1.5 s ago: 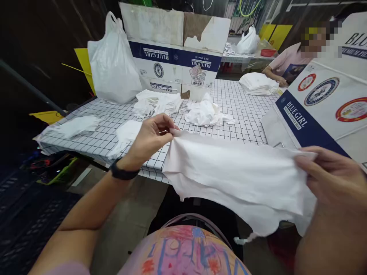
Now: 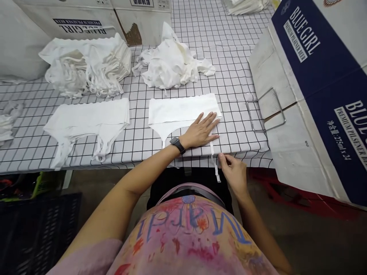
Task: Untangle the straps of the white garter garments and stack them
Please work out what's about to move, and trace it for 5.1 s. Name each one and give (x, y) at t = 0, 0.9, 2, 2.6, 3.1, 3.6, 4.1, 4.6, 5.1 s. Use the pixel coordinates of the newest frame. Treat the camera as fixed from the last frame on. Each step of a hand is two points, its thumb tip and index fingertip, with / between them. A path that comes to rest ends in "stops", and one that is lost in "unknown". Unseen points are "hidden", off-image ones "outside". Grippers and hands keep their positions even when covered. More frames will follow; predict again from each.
left hand: (219, 137)/(222, 119) (222, 141)/(224, 120) (192, 122)/(195, 119) (192, 117)/(195, 119) (196, 115)/(196, 118) (198, 114)/(194, 121) stops
right hand: (219, 153)/(217, 159) (227, 193)/(222, 197) (216, 145)/(212, 143) (202, 119)/(201, 121) (197, 117)/(199, 122) (195, 116)/(199, 121) (197, 116)/(200, 121) (199, 116)/(202, 121) (198, 115)/(203, 120)

